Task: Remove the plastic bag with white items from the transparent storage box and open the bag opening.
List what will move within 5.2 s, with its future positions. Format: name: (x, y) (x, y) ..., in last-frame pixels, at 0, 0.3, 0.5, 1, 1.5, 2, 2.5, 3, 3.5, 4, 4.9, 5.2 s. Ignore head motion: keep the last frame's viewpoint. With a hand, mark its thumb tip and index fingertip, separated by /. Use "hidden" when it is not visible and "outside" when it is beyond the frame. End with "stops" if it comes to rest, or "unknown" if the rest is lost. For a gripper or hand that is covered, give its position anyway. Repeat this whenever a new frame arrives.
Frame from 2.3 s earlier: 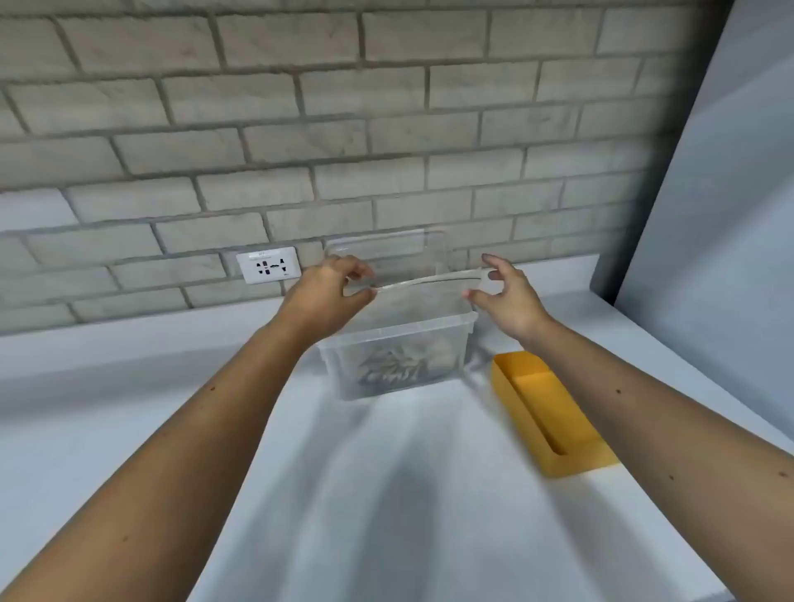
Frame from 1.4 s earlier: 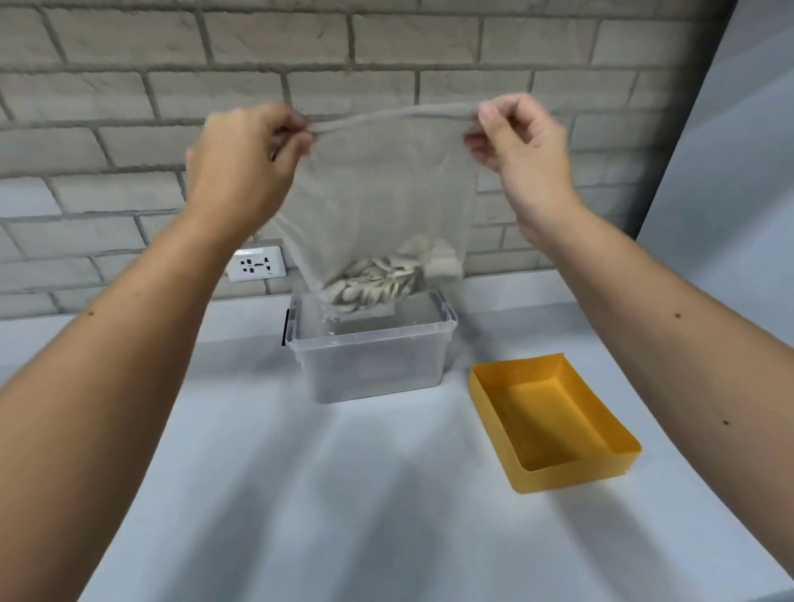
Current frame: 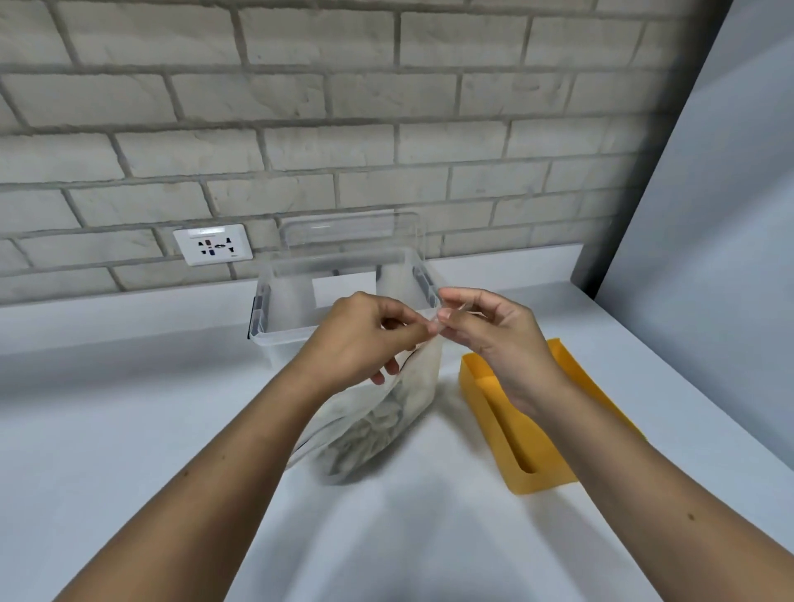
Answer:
clear zip bag of tea bags: (375, 410) (379, 419) (379, 419) (385, 413) (399, 421) (403, 421) (404, 434) (408, 427) (408, 407) (396, 422) (404, 454) (414, 461)
left hand: (436, 324)/(432, 329) (441, 338)/(435, 328) (444, 342)/(426, 335) (422, 330)/(428, 337) (423, 329)/(434, 339) (435, 330)/(433, 329) (426, 348)/(429, 362) (413, 364)/(414, 355) (379, 368)/(380, 371) (345, 371)/(326, 376) (401, 380)/(402, 399) (393, 455)/(362, 494)
right hand: (441, 313)/(440, 294) (441, 322)/(443, 313) (441, 323)/(433, 321) (449, 316)/(433, 325) (449, 328)/(445, 348) (458, 333)/(451, 351) (438, 352)/(449, 376) (456, 358)/(452, 373) (458, 371)/(455, 376) (469, 373)/(466, 384) (453, 358)/(454, 377) (473, 350)/(487, 377)

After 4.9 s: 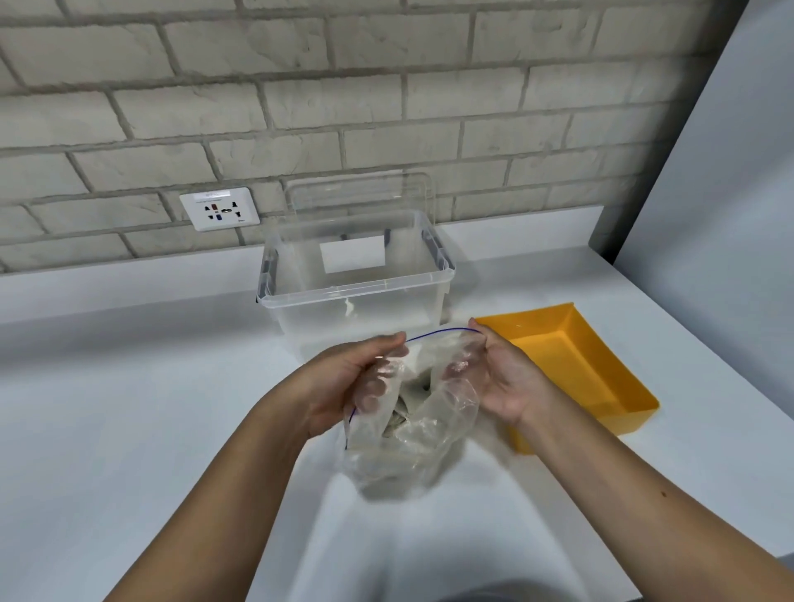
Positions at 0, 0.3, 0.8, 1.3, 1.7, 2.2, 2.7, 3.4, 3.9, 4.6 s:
clear zip bag of tea bags: (409, 412) (419, 418) (410, 384) (403, 386) (396, 388) (411, 406) (414, 418) (407, 418) (408, 420) (410, 399)
left hand: (406, 339)/(407, 359) (397, 412)/(367, 448) (332, 334)/(352, 343) (334, 346)/(337, 352) (329, 334)/(354, 346) (382, 374)/(367, 364) (368, 382)/(371, 390) (343, 345)/(360, 373) (370, 377)/(345, 379) (384, 396)/(385, 358)
right hand: (461, 319)/(461, 338) (481, 311)/(495, 338) (469, 327)/(464, 334) (467, 331)/(460, 332) (431, 352)/(426, 366) (453, 331)/(432, 354) (443, 355)/(447, 363) (440, 362)/(429, 376) (427, 367)/(424, 367) (438, 379)/(435, 373)

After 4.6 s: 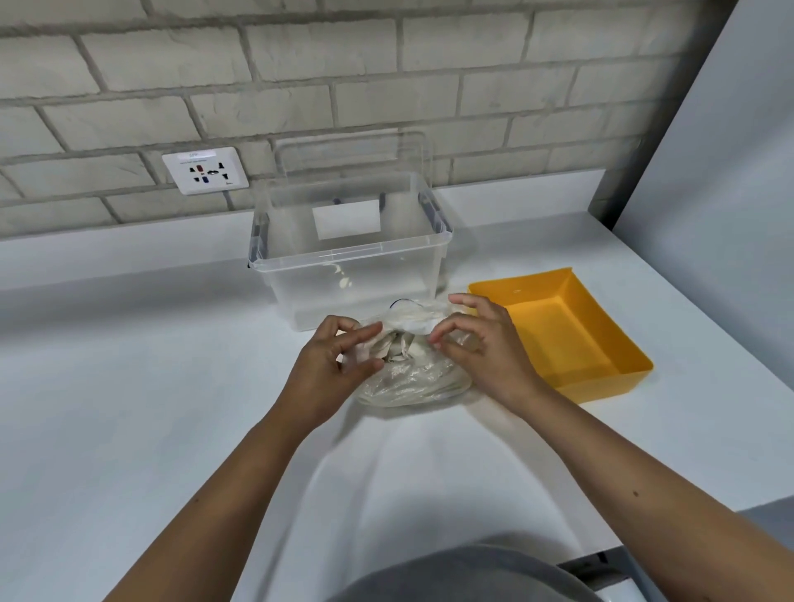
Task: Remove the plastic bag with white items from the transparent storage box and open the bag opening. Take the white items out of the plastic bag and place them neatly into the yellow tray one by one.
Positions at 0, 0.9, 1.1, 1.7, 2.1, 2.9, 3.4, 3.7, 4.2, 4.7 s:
clear zip bag of tea bags: (407, 362) (400, 351) (397, 358) (391, 354) (399, 359) stops
white tea bag: hidden hidden hidden hidden hidden (374, 324) (371, 294) (368, 303) stops
left hand: (381, 359)/(381, 321) (357, 365)/(360, 305) (356, 374)/(359, 315) (369, 352)/(371, 328) (388, 351)/(387, 320) (365, 320)/(359, 323) (365, 292)/(364, 303) (359, 297)/(359, 303) (363, 300)/(365, 305) (358, 303)/(362, 310)
right hand: (435, 342)/(432, 336) (424, 373)/(430, 300) (417, 381)/(427, 306) (396, 354)/(411, 342) (421, 324)/(421, 325) (383, 351)/(396, 331) (393, 333)/(402, 325) (388, 327)/(398, 330) (397, 331)/(403, 331) (395, 332)/(401, 333)

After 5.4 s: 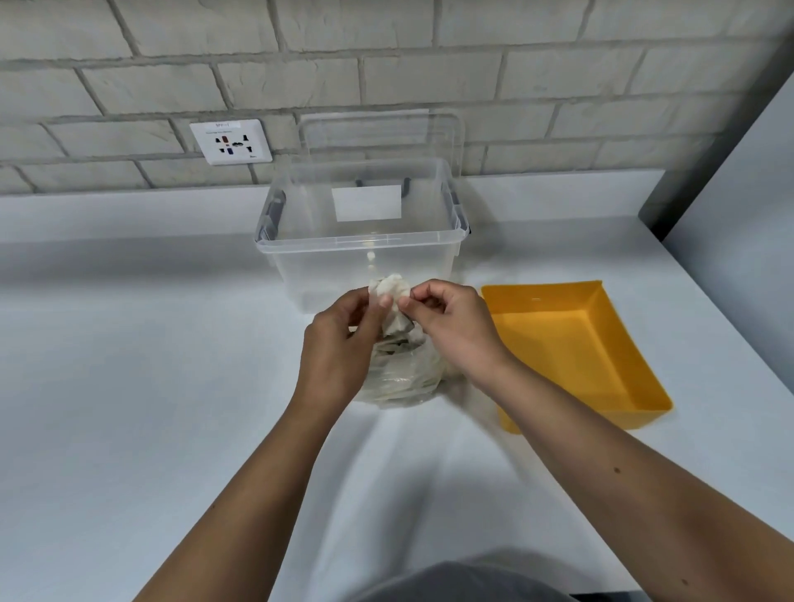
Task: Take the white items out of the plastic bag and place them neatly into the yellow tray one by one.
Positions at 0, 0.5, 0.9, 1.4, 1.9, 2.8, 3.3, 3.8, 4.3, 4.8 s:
white tea bag: hidden hidden hidden (389, 312) (389, 310) (507, 268) (502, 315) (492, 311) hidden hidden
white tea bag: (392, 302) (350, 302) (342, 295) (373, 310) (378, 316) (433, 258) (456, 284) (460, 290) (470, 286) (473, 286)
left hand: (382, 297)/(392, 303) (333, 300)/(341, 304) (329, 289)/(337, 294) (355, 302)/(369, 307) (363, 303)/(381, 310) (426, 251)/(432, 258) (449, 272)/(454, 285) (457, 282)/(463, 288) (473, 284)/(475, 290) (471, 294)/(470, 296)
right hand: (399, 299)/(403, 307) (379, 324)/(367, 313) (376, 324)/(379, 322) (391, 296)/(392, 300) (388, 298)/(388, 303) (513, 269)/(519, 268) (509, 315)/(512, 314) (494, 312)/(503, 311) (484, 298)/(490, 289) (499, 291)/(498, 286)

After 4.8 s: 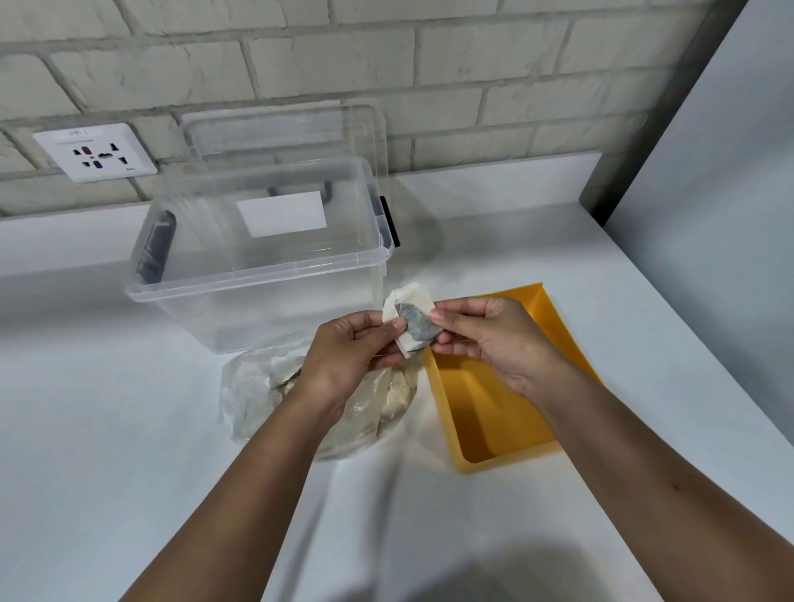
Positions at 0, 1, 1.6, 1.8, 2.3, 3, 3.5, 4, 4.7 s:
clear zip bag of tea bags: (333, 403) (333, 403) (333, 403) (333, 403) (333, 403) (333, 403) (333, 403) (333, 412) (330, 419)
white tea bag: (419, 324) (435, 333) stops
white tea bag: hidden (395, 326) (464, 324) (445, 349) (438, 343) stops
white tea bag: (403, 313) (388, 326) (392, 328) (396, 330) (402, 332) (448, 359) hidden hidden (426, 370)
left hand: (402, 324)/(402, 323) (381, 321)/(387, 325) (383, 315)/(390, 321) (387, 320)/(394, 325) (396, 324)/(399, 323) (379, 329)/(384, 324) (312, 350)/(315, 343) (320, 425)/(303, 379) (305, 406)/(320, 379)
right hand: (432, 318)/(431, 311) (448, 313)/(454, 312) (471, 323)/(476, 322) (449, 348)/(456, 347) (443, 329)/(454, 314) (446, 352)/(455, 352) (384, 326)/(391, 314) (344, 407)/(336, 366) (324, 407)/(329, 394)

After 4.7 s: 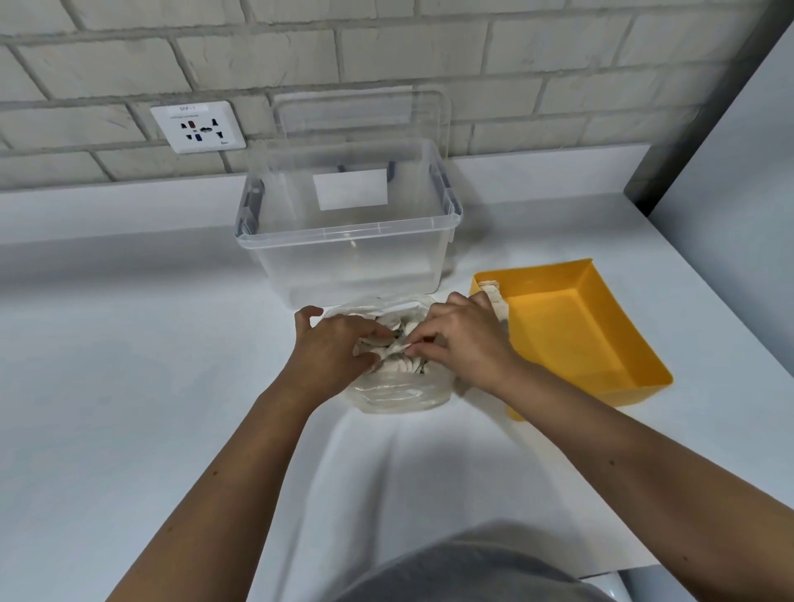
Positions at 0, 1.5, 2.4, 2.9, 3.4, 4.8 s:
white tea bag: hidden (375, 323) (361, 298) (372, 304) (362, 293) (378, 313)
white tea bag: hidden hidden (403, 333) (399, 294) (389, 288) (391, 312)
left hand: (379, 350)/(392, 328) (377, 314)/(370, 332) (345, 291)/(340, 317) (367, 313)/(386, 311) (373, 298)/(381, 309) (370, 298)/(379, 312)
right hand: (399, 349)/(401, 340) (376, 306)/(381, 303) (419, 318)/(419, 318) (417, 301)/(420, 302) (402, 302)/(407, 306) (396, 293)/(399, 294)

